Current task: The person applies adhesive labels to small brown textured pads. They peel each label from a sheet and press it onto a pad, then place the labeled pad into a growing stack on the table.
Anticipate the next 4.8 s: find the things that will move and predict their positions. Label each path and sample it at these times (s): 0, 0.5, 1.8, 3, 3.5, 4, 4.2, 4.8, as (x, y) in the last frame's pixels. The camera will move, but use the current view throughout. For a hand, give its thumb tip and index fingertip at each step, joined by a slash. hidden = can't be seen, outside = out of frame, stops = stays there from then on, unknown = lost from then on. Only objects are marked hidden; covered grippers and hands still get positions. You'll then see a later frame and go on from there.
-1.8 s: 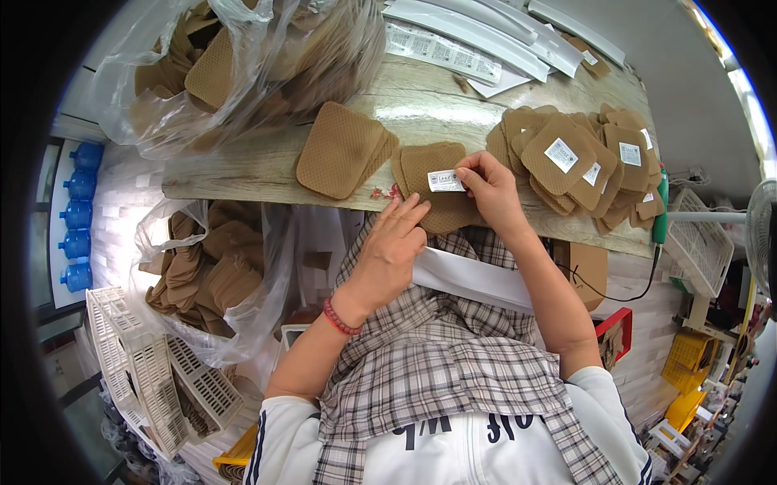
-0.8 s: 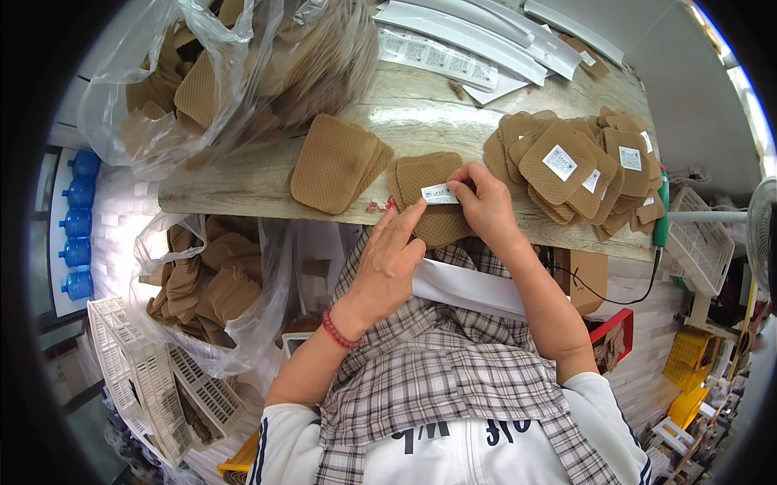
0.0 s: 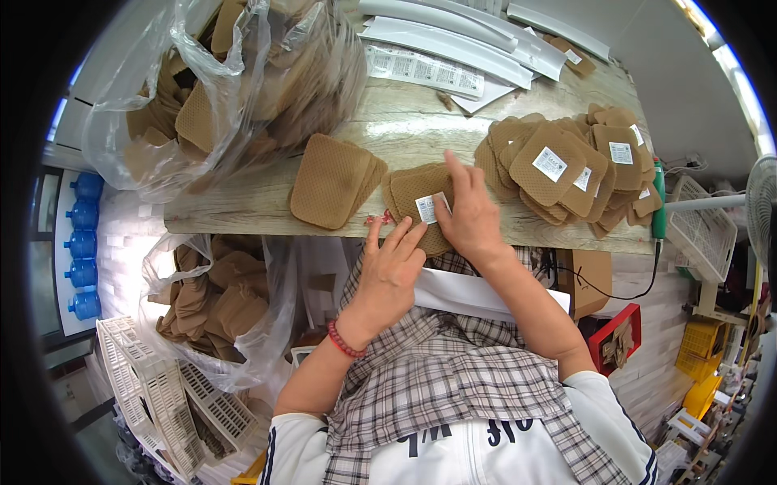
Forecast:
brown textured pad: (425, 209) (432, 205) (556, 163) stops
white printed label: (429, 209) (433, 202) (560, 163) stops
white printed label: hidden hidden hidden (393, 302) (435, 306) (433, 216) stops
left hand: (410, 267)/(416, 262) (413, 264)/(413, 267) (403, 279)/(401, 274) (381, 293)/(386, 293) (391, 284)/(390, 280) (406, 276)/(407, 276) stops
right hand: (445, 192)/(452, 169) (458, 172)/(459, 169) (514, 225)/(528, 206) (406, 312)/(408, 308) (447, 291)/(449, 290) (446, 206)/(448, 205) stops

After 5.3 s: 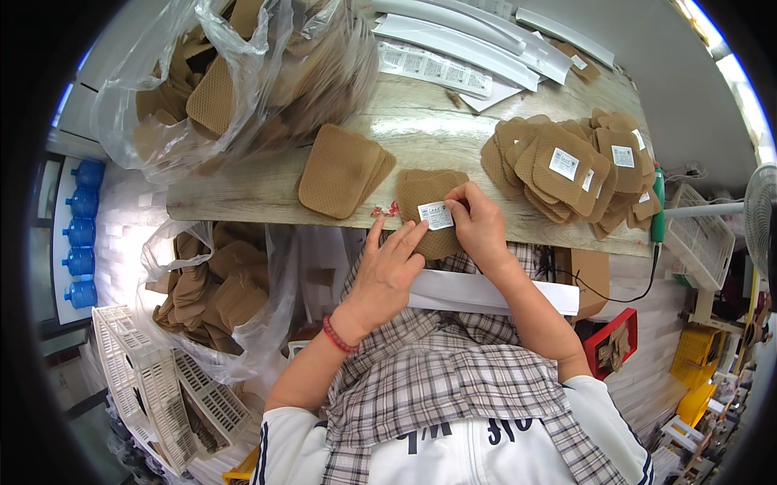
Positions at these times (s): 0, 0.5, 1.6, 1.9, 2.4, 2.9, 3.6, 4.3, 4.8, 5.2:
brown textured pad: (433, 215) (433, 215) (558, 156) (596, 169) stops
white printed label: (436, 216) (430, 216) (561, 153) (598, 167) stops
folded white backing strip: (480, 292) (480, 292) (477, 322) (392, 280) (303, 283) hidden hidden hidden hidden hidden
white sheet of printed labels: (459, 44) (459, 44) (459, 44) (459, 44) (459, 44) (459, 44) (459, 44) (457, 41) outside (537, 94)
small stack of brown pads: hidden hidden (431, 218) (431, 218) (431, 218) (416, 199) (453, 194) (455, 189) (459, 199) (459, 199)
left hand: (409, 266)/(412, 270) (407, 268)/(413, 269) (397, 298)/(396, 298) (303, 328)/(306, 324) (289, 336)/(291, 333) (275, 284)/(279, 277) (414, 76)/(420, 74) (430, 29)/(424, 29) outside (485, 106)/(494, 70)
right hand: (448, 202)/(451, 201) (447, 203)/(450, 193) (595, 156)/(602, 152) (618, 208)/(637, 193) (515, 266)/(519, 250) (411, 198)/(421, 159) (460, 196)/(474, 172) (449, 206)/(459, 186) (450, 204)/(463, 183) (545, 177)/(574, 143)

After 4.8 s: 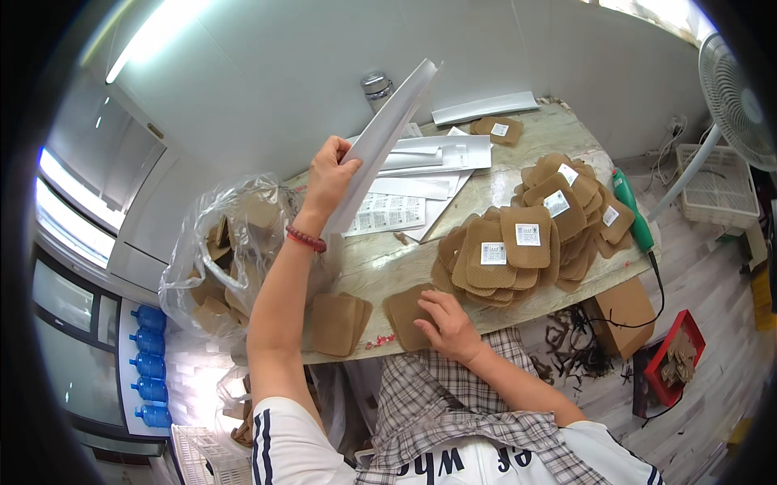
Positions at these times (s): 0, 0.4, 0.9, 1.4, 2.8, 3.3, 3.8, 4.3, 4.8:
white sheet of printed labels: (379, 143) (388, 248) (375, 314) (373, 347) (440, 406) (448, 403) (431, 421) (428, 427) (444, 420)
left hand: (355, 161)/(351, 154) (364, 272)/(366, 239) (396, 343)/(382, 313) (350, 352)/(359, 335) (385, 417)/(381, 419) (377, 414)/(368, 392) (360, 415)/(351, 392) (364, 421)/(359, 394) (363, 428)/(357, 419)
right hand: (418, 323)/(422, 304) (428, 296)/(458, 248) (419, 343)/(413, 305) (427, 332)/(415, 331) (484, 413)/(481, 394) (517, 413)/(515, 401) (476, 417)/(494, 364) (471, 432)/(466, 401) (513, 387)/(511, 376)

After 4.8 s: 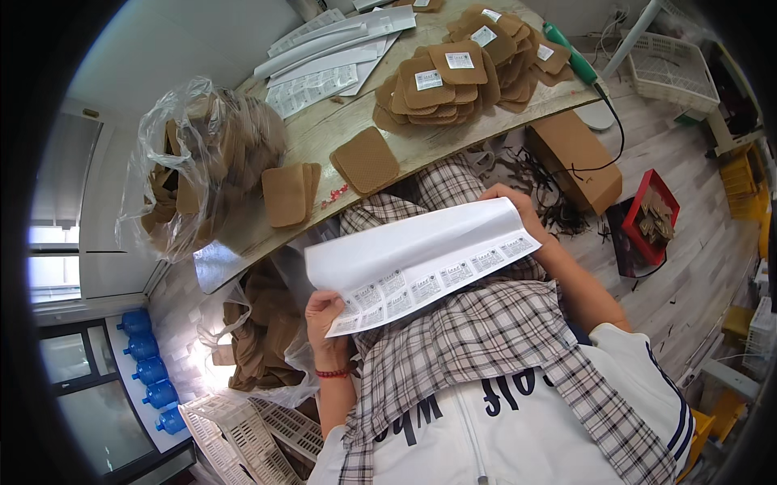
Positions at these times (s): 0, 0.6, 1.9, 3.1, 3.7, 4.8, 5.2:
white sheet of printed labels: (419, 261) (416, 268) (427, 266) (431, 265) (424, 265) (420, 256) (427, 234)
white printed label: hidden hidden hidden hidden hidden (401, 241) (382, 156)
left hand: (340, 306)/(330, 296) (339, 303)/(337, 287) (356, 299)/(349, 279) (371, 266)/(371, 269) (383, 252)/(383, 244) (370, 238)/(371, 237) (374, 212)/(375, 209)
right hand: (484, 216)/(478, 204) (507, 227)/(510, 211) (511, 235)/(498, 211) (469, 218)/(472, 209) (414, 233)/(416, 229) (413, 219)/(414, 217) (394, 147)/(392, 145)

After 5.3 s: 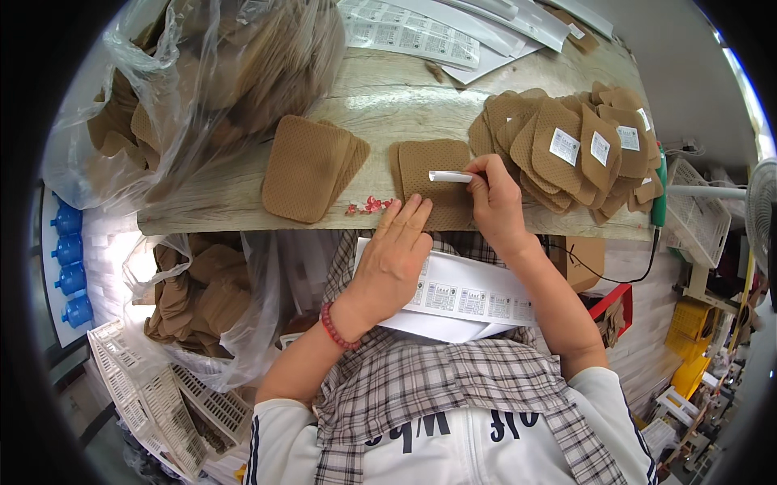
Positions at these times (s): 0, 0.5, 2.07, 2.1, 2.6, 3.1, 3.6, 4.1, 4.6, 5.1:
white printed label: (450, 177) (443, 177) (443, 178) (443, 178) (440, 185) stops
left hand: (416, 249)/(418, 245) (419, 249)/(418, 247) (417, 239)/(415, 242) (416, 237)/(414, 241) (416, 239)/(420, 235) (413, 247)/(420, 241) (416, 249)/(421, 242) (413, 251)/(417, 247) (417, 244)/(415, 244) (417, 266)/(418, 263)
right hand: (470, 176)/(471, 173) (463, 176)/(465, 173) (464, 178)/(462, 173) (464, 179)/(462, 174) (458, 175)/(462, 172) (456, 176)/(462, 173) (452, 177)/(462, 174) (456, 179)/(460, 162) (460, 200)/(462, 175) (462, 203)/(464, 192)

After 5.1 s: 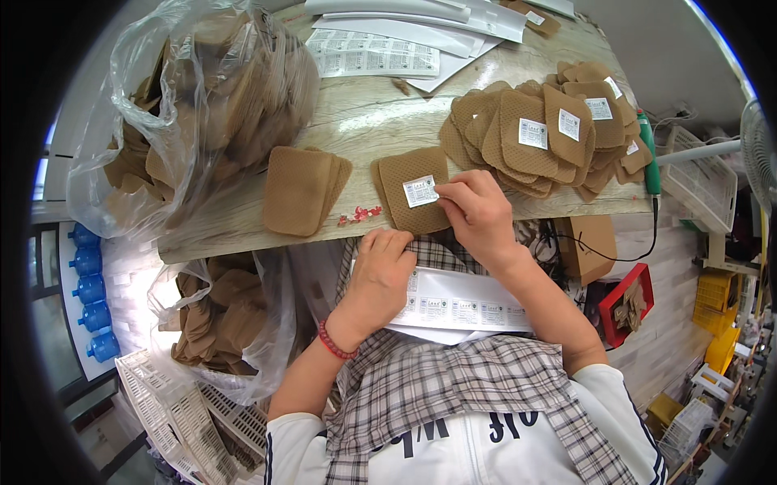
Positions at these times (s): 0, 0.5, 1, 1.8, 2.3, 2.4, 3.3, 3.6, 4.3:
white printed label: (420, 190) (417, 186) (427, 174) (415, 184) stops
left hand: (409, 266)/(410, 263) (407, 220)/(402, 177) (414, 222)/(402, 173) (412, 223)/(401, 172) (413, 224)/(401, 173) (413, 225)/(400, 174) (414, 226)/(401, 173) (409, 226)/(398, 173) (404, 232)/(411, 194)
right hand: (444, 202)/(442, 191) (427, 208)/(421, 200) (434, 165)/(437, 167) (419, 197)/(420, 194) (423, 211)/(417, 198) (424, 213)/(417, 198) (430, 201)/(424, 197) (429, 210)/(423, 201) (430, 219)/(424, 199)

